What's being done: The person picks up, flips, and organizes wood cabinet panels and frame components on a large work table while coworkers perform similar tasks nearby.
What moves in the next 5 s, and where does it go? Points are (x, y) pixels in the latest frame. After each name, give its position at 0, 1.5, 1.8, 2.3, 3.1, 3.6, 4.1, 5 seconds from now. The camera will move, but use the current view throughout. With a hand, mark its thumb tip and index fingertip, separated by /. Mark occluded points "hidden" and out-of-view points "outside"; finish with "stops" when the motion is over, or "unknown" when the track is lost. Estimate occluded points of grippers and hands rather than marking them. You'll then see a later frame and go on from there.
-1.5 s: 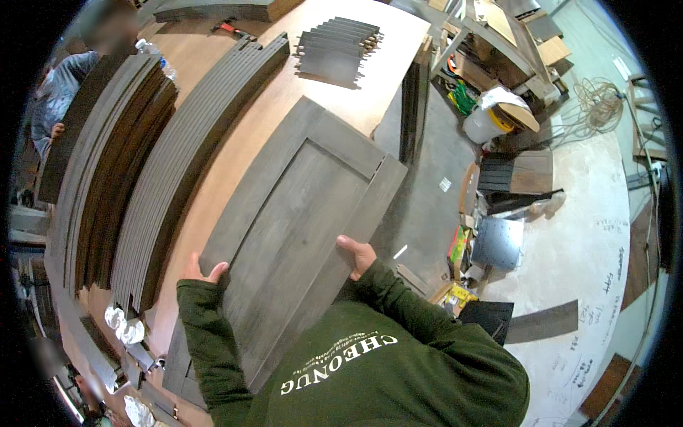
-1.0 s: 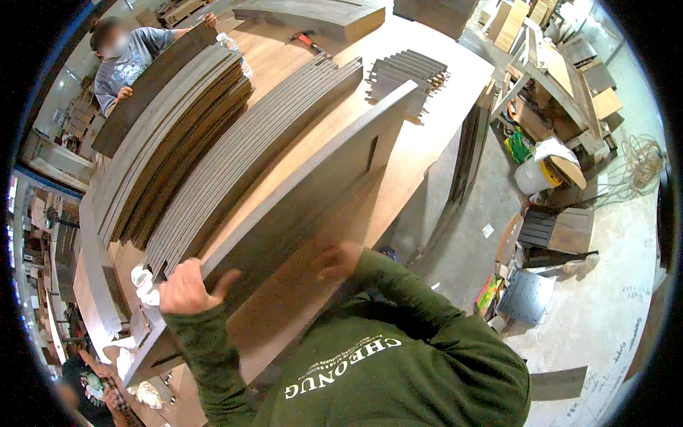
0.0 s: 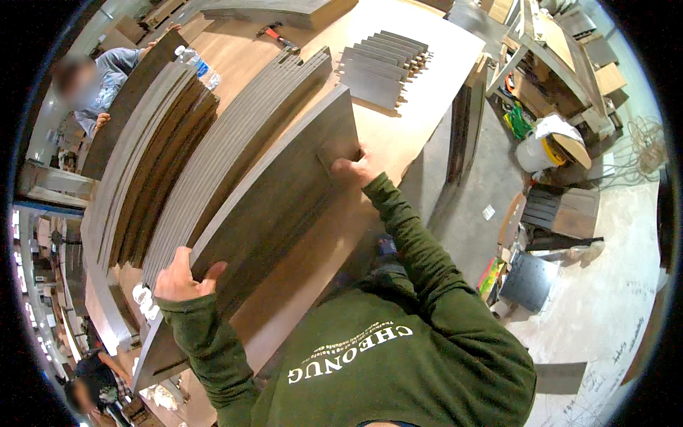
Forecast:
assembled gray cabinet door: (261, 219) (233, 269) (245, 251) (243, 251) (251, 296) (300, 293) (315, 248) (400, 194)
left hand: (224, 265)/(188, 260) (178, 333)/(153, 330) (196, 319)/(169, 314) (198, 313)/(174, 308) (182, 401)/(177, 373) (205, 401)/(202, 385) (191, 354)/(191, 334) (252, 167)/(238, 147)
right hand: (331, 166)/(339, 140) (317, 154)/(310, 120) (322, 162)/(313, 128) (309, 159)/(306, 125) (460, 114)/(444, 92) (507, 124)/(478, 114) (485, 102)/(453, 95) (499, 224)/(490, 233)

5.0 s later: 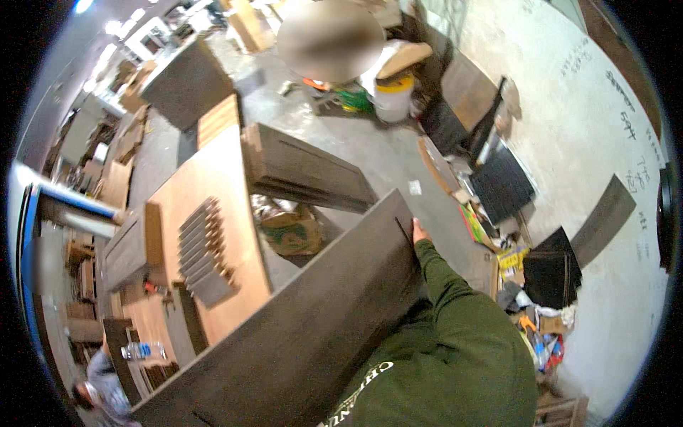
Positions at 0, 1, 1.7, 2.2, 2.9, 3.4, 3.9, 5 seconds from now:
assembled gray cabinet door: (299, 326) (319, 165) (307, 175) stops
long gray grooved frame stile: hidden hidden hidden hidden hidden (236, 408) (249, 408) (292, 418)
left hand: (203, 416)/(192, 408) (279, 143)/(271, 144) (236, 188)/(234, 185) (354, 318)/(351, 318) outside outside outside outside
right hand: (411, 218)/(417, 226) (469, 286)/(471, 291) (431, 195)/(436, 199) (376, 196)/(378, 197) (297, 353)/(296, 350) (237, 385)/(212, 384) (232, 374)/(226, 379) (244, 325)/(228, 304)

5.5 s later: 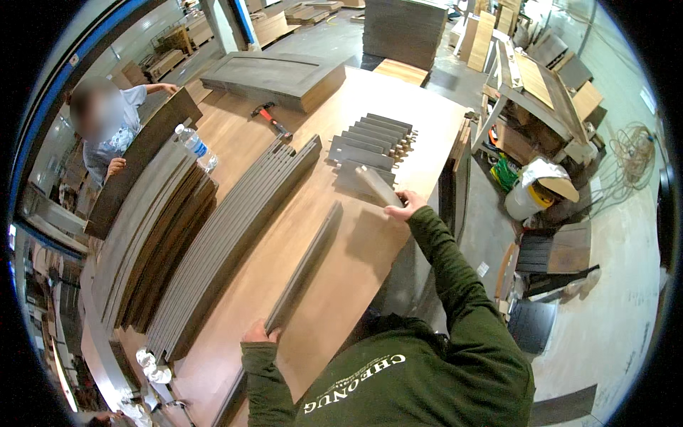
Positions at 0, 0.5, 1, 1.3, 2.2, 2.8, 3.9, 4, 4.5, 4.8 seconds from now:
long gray grooved frame stile: (277, 315) (288, 297) (297, 279) (281, 278) (267, 341) (272, 351) (272, 350) (261, 344) (261, 318) (261, 318)
short gray rail with dowels: (380, 187) (295, 256) (290, 211) (316, 210) (322, 214) (333, 241) (330, 252) (330, 246) (316, 233) (306, 234)
left hand: (281, 333)/(264, 321) (286, 262)/(270, 249) (287, 213)/(268, 204) (322, 214)/(294, 205) (319, 210)/(296, 193) (338, 237)/(334, 226) (327, 257)/(319, 245) (322, 252)/(317, 239) (314, 242)/(303, 236) (302, 266)/(290, 251)
right hand: (386, 212)/(394, 197) (331, 220)/(326, 212) (331, 228)/(331, 212) (336, 228)/(336, 212) (335, 226)/(333, 211) (345, 240)/(339, 225) (343, 256)/(338, 244) (342, 248)/(335, 233) (351, 242)/(346, 222) (341, 243)/(339, 215)

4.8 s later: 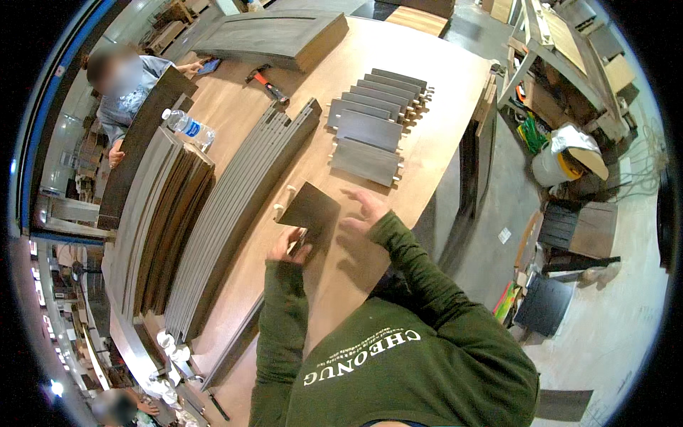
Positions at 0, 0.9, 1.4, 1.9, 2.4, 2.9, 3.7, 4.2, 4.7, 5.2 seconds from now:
long gray grooved frame stile: (259, 306) (265, 289) (262, 290) (258, 308) stops
short gray rail with dowels: (309, 210) (305, 201) (306, 174) (308, 185) (326, 186) (320, 185) (323, 183) (317, 178) (318, 186) (320, 184)
thin gray wood panel: (141, 208) (141, 208) (141, 208) (134, 235) (142, 208) (143, 212) (151, 212) (155, 207) (164, 201) (195, 244)
left hand: (306, 245)/(293, 229) (297, 271)/(286, 272) (298, 260)/(290, 259) (162, 225)/(131, 217) (169, 227)/(147, 219) (161, 228)/(154, 224) (196, 181)/(192, 166) (194, 192)/(188, 173) (158, 235)/(153, 224) (171, 275)/(154, 261)
right hand: (346, 222)/(344, 189) (285, 213)/(303, 175) (290, 189)/(309, 131) (291, 207)/(305, 151) (304, 199)/(322, 149) (301, 205)/(318, 155) (305, 202)/(321, 154) (299, 199)/(316, 150) (297, 206)/(316, 154) (301, 202)/(320, 150)

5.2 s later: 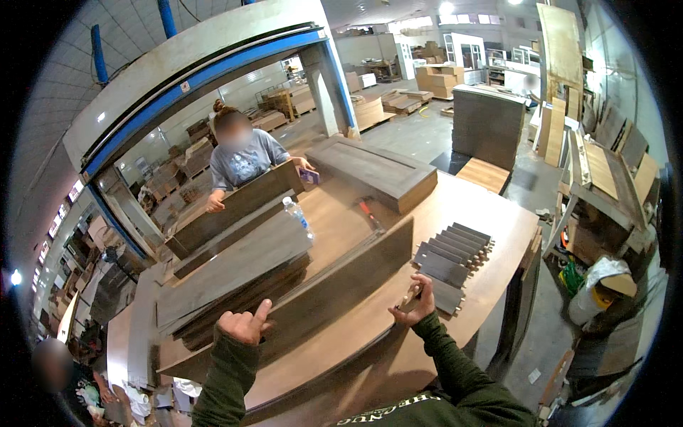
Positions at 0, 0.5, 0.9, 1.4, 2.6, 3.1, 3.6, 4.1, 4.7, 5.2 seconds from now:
short gray rail with dowels: (409, 299) (413, 304) (417, 309) (418, 316) (424, 317) (417, 316) (419, 320) (417, 319) (419, 317) (422, 309)
thin gray wood panel: (299, 310) (284, 290) (307, 313) (320, 328) (245, 264) (239, 265) (239, 258) stops
thin gray wood panel: hidden hidden hidden hidden hidden hidden (248, 270) (244, 273) (263, 275) (211, 274)
left hand: (265, 322)/(264, 303) (258, 306)/(253, 308) (317, 347)/(313, 322) (315, 345)/(302, 315) (248, 293)/(237, 277) (304, 254)/(301, 237) (315, 244)/(319, 232) (314, 244)/(315, 238) (284, 295)/(298, 296) (226, 318)/(214, 312)
right hand: (391, 309)/(415, 276) (396, 311)/(419, 282) (399, 316)/(423, 288) (400, 321)/(424, 293) (407, 324)/(432, 293) (402, 324)/(428, 297) (403, 333)/(430, 304) (402, 331)/(428, 303) (405, 328)/(430, 298) (400, 318)/(425, 286)

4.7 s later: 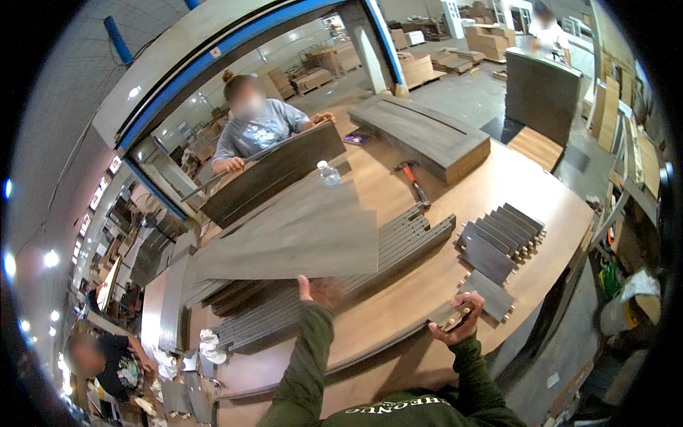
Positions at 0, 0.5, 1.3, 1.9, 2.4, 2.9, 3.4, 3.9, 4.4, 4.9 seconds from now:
short gray rail with dowels: (449, 316) (448, 315) (425, 312) (431, 310) (431, 310) (434, 307) (423, 288) (451, 278) (465, 266) (361, 327)
thin gray wood panel: (286, 249) (229, 250) (299, 352) (308, 357) (310, 354) (317, 352) (305, 365) (304, 361) (326, 356) (310, 353)
left hand: (307, 272)/(323, 272) (243, 296)/(233, 288) (235, 375)/(231, 370) (254, 379)/(250, 371) (257, 377)/(254, 368) (263, 374)/(263, 365) (269, 372)/(266, 363) (230, 398)/(216, 388) (260, 395)/(240, 388) (265, 386)/(244, 381)
right hand: (431, 326)/(465, 296) (428, 313)/(462, 280) (431, 293)/(440, 269) (435, 295)/(442, 270) (433, 295)/(442, 274) (437, 278)/(446, 270) (430, 264)/(443, 252) (463, 244)/(471, 233) (473, 236)/(482, 223) (365, 274)/(371, 240)

